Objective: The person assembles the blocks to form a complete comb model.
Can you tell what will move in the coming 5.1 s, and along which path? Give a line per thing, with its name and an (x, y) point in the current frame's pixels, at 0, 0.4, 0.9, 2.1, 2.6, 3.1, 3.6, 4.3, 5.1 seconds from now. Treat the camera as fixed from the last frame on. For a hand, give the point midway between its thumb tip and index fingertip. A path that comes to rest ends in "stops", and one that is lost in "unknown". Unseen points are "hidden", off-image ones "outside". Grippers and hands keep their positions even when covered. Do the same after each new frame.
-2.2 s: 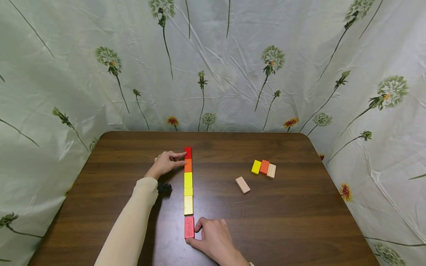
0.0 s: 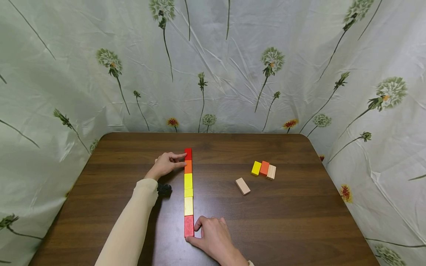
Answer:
plain pale wooden block: (243, 186) (243, 186) (243, 186) (243, 186) (243, 185) (242, 183) (233, 173) (216, 158) (209, 155)
right hand: (188, 239) (188, 238) (188, 237) (243, 188) (243, 189) (242, 187) (234, 176) (215, 160) (209, 156)

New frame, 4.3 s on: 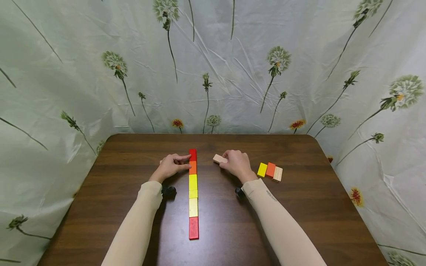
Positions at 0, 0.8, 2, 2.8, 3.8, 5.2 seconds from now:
plain pale wooden block: (220, 160) (214, 156) (207, 154) (203, 151) stops
right hand: (220, 162) (214, 157) (210, 155) (207, 151) (207, 151) (210, 148)

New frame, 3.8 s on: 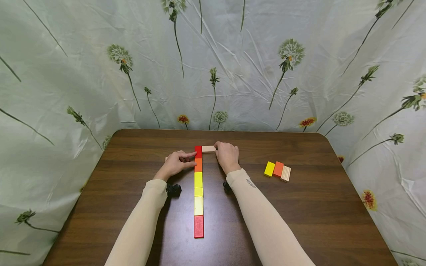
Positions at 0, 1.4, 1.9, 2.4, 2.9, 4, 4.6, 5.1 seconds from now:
yellow block: (269, 168) (269, 168) (269, 168) (269, 168) (269, 168) (270, 169) (263, 169) (252, 170)
right hand: (213, 149) (216, 145) (231, 142) (248, 146) (262, 154) (268, 172) (262, 173) (249, 174)

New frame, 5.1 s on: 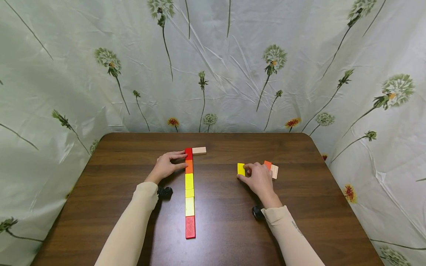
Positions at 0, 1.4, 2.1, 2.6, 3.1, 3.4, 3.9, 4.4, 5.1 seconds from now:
yellow block: (241, 169) (226, 164) (208, 160) (206, 158) (204, 157) (202, 157) stops
right hand: (239, 174) (231, 169) (214, 162) (210, 160) (207, 159) (205, 158) stops

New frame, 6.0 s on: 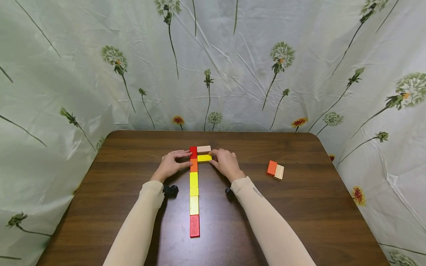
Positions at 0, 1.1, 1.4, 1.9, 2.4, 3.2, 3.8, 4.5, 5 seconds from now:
right hand: (207, 159) (215, 157) (223, 156) (247, 157) (276, 161) (273, 165) (270, 165) (261, 166) (265, 172)

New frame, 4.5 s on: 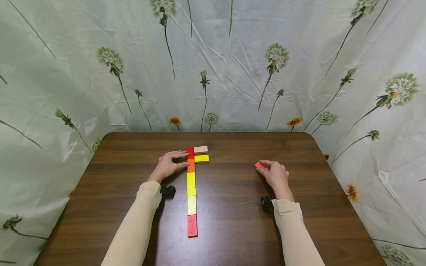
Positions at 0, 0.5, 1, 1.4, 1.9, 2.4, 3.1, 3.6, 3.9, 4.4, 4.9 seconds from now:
orange block: (261, 167) (262, 168) (262, 169) (259, 167) (244, 165) (227, 168) (211, 170) (205, 169) (204, 169) (203, 169) hidden
right hand: (257, 165) (261, 171) (266, 176) (264, 174) (249, 170) (232, 170) (216, 172) (210, 170) stops

